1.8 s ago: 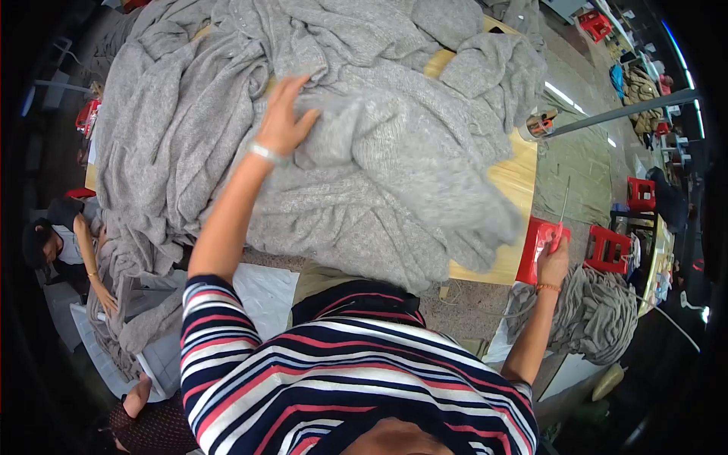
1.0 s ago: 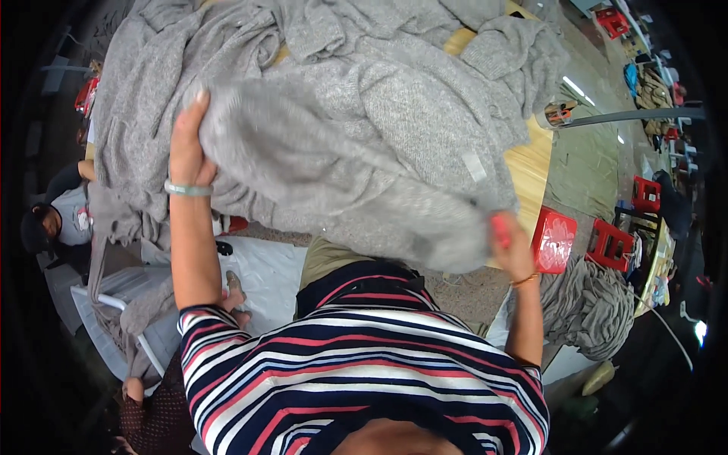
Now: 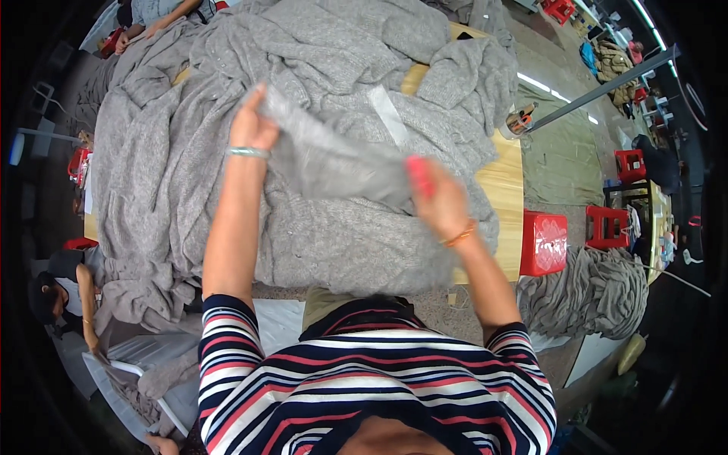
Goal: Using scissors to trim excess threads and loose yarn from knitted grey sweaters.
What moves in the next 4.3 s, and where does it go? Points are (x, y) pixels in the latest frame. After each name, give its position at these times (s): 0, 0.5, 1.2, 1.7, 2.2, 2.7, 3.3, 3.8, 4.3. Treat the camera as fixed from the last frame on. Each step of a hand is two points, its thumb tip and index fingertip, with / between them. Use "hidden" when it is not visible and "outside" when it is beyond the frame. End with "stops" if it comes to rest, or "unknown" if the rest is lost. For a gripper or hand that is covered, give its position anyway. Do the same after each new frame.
grey knitted cardigan with sparkly buttons: (358, 188) (399, 201) (409, 205) (394, 198) (400, 207) (405, 207) (396, 202) (379, 193) (374, 191)
red air blow gun with long metal nozzle: (417, 171) (515, 232) (510, 268) (496, 272) (498, 271) (462, 270) (446, 255) (430, 227) (420, 230)
left hand: (263, 87)/(269, 83) (336, 134)/(343, 136) (372, 147)/(360, 144) (377, 124)/(378, 139) (391, 154)/(381, 160) (393, 192)/(387, 200) (357, 199)/(367, 206) (351, 163)/(346, 168) (333, 177)/(335, 183)
right hand: (417, 180)/(417, 168) (516, 244)/(517, 232) (507, 276)/(511, 261) (494, 283)/(496, 269) (495, 277)/(498, 265) (465, 285)/(469, 273) (453, 266)/(452, 249) (437, 239)/(437, 221) (423, 241)/(426, 226)

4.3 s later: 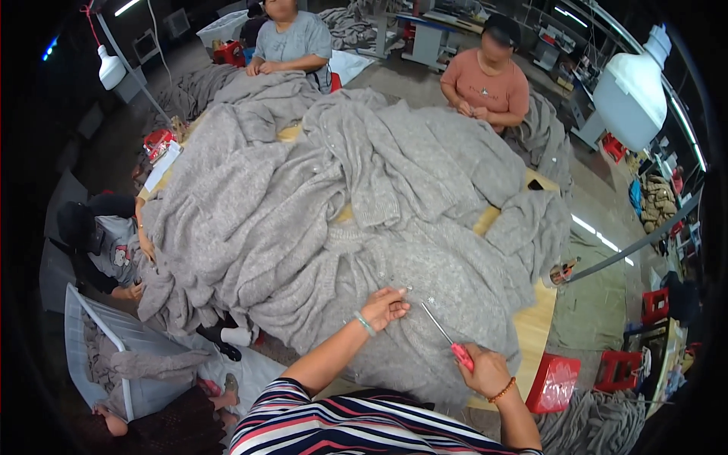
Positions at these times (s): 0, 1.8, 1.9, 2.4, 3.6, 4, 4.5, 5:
red air blow gun with long metal nozzle: (460, 354) (428, 339) (427, 340) (429, 343) (420, 344) (417, 344) (412, 349) (382, 344)
left hand: (401, 289)/(400, 294) (374, 270)/(377, 272) (373, 269)/(376, 271) (367, 269)/(368, 270) (368, 274)/(368, 270) (376, 284)/(378, 280) (369, 285)/(370, 281) (361, 277)/(359, 273)
right hand: (459, 363)/(465, 352) (430, 351)/(434, 334) (430, 352)/(435, 335) (433, 355)/(437, 339) (425, 355)/(428, 340) (419, 355)/(424, 341) (415, 360)/(420, 344) (385, 356)/(395, 334)

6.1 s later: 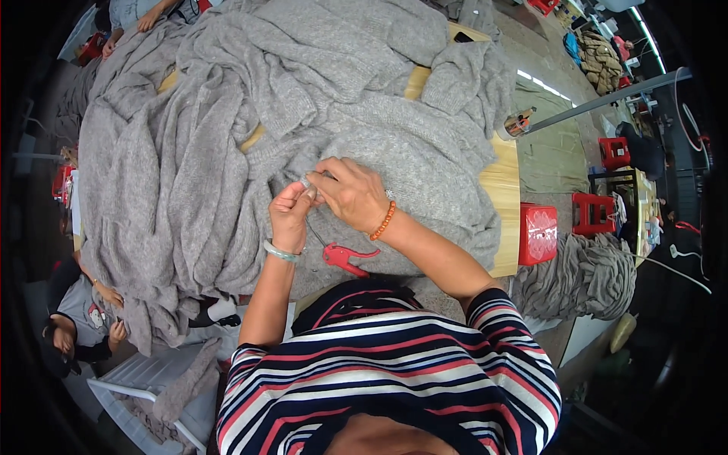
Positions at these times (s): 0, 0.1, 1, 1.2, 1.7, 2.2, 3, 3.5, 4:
left hand: (310, 192)/(312, 185) (311, 190)/(314, 182) (306, 194)/(305, 184) (308, 196)/(308, 186) (305, 196)/(305, 185) (297, 191)/(298, 175) stops
right hand: (320, 193)/(314, 180) (323, 188)/(320, 177) (318, 192)/(315, 178) (316, 194)/(314, 182) (322, 180)/(324, 182) (333, 171)/(333, 174) (317, 177)/(316, 175) (296, 175)/(299, 171) (318, 165)/(318, 168)

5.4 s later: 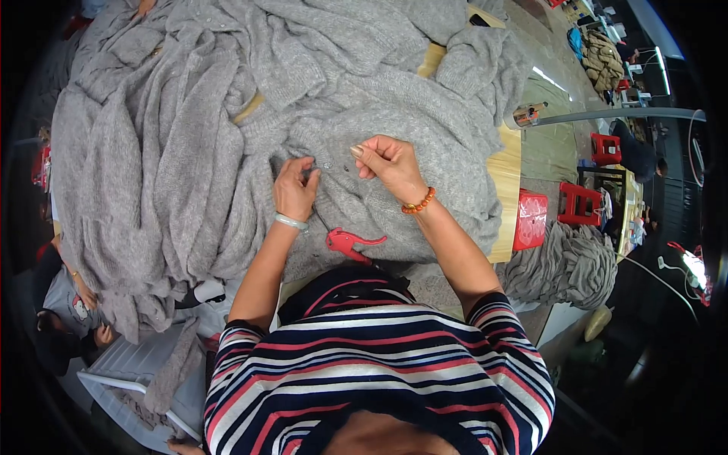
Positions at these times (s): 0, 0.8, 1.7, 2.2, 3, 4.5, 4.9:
small orange-handled thread snips: hidden hidden hidden hidden (537, 120) (326, 181) (330, 174)
left hand: (315, 171)/(310, 160) (313, 169)/(313, 167) (289, 176)/(288, 178) (288, 184)/(284, 189) (295, 191)/(292, 194) (298, 189)/(298, 188) (296, 191)/(295, 189)

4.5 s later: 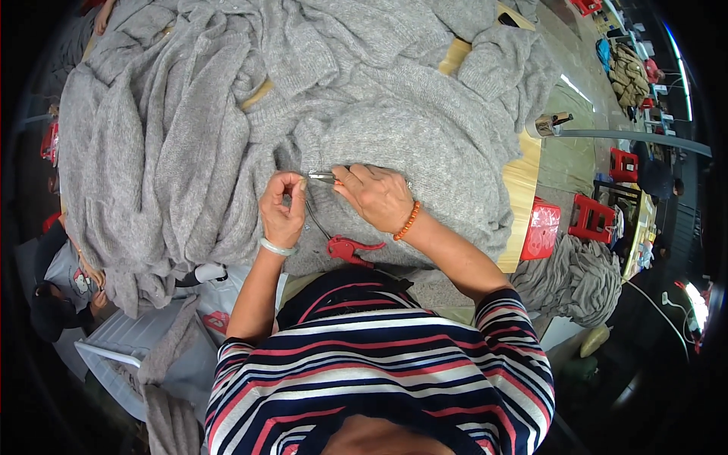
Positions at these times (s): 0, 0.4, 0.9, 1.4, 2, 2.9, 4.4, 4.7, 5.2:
grey knitted cardigan with sparkly buttons: (398, 171) (398, 171) (398, 171) (398, 171) (398, 171) (398, 171) (405, 187) (398, 191) (398, 192)
red air blow gun with long metal nozzle: (342, 248) (342, 248) (342, 248) (342, 248) (342, 248) (342, 248) (342, 248) (349, 248) (377, 269)
small orange-handled thread snips: (329, 177) (333, 171) (323, 178) (322, 179) (323, 166) (506, 117) hidden hidden hidden
left hand: (300, 183)/(300, 182) (298, 184)/(297, 183) (295, 189)/(295, 186) (297, 190)/(296, 189) (303, 179)/(302, 178) (212, 197)/(213, 197) (328, 156)/(319, 153) (291, 125)/(301, 127) (355, 136)/(354, 137)
right hand: (338, 192)/(340, 171) (342, 184)/(343, 162) (332, 193)/(333, 169) (331, 194)/(331, 169) (337, 182)/(335, 155) (505, 128)/(514, 115) (487, 236)/(478, 236) (356, 263)/(363, 237) (379, 285)/(389, 254)

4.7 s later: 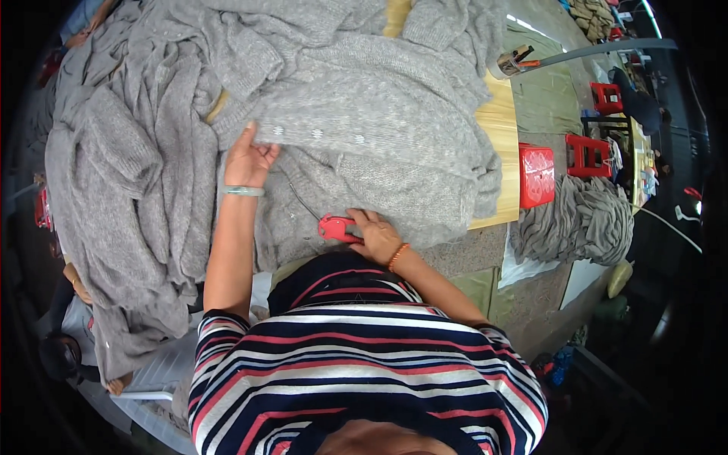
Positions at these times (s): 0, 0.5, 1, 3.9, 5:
grey knitted cardigan with sparkly buttons: (370, 159) (373, 167) (385, 159) (311, 136) (364, 184)
red air blow gun with long metal nozzle: (334, 227) (365, 240) (426, 219) (429, 191) (409, 233)
left hand: (248, 123)/(259, 122) (309, 115)/(310, 117) (327, 122)/(321, 114) (136, 42)/(142, 32) (306, 172)/(278, 150)
right hand: (347, 242)/(347, 214) (374, 257)/(374, 222) (432, 234)/(433, 216) (433, 201)/(431, 180) (421, 238)/(413, 222)

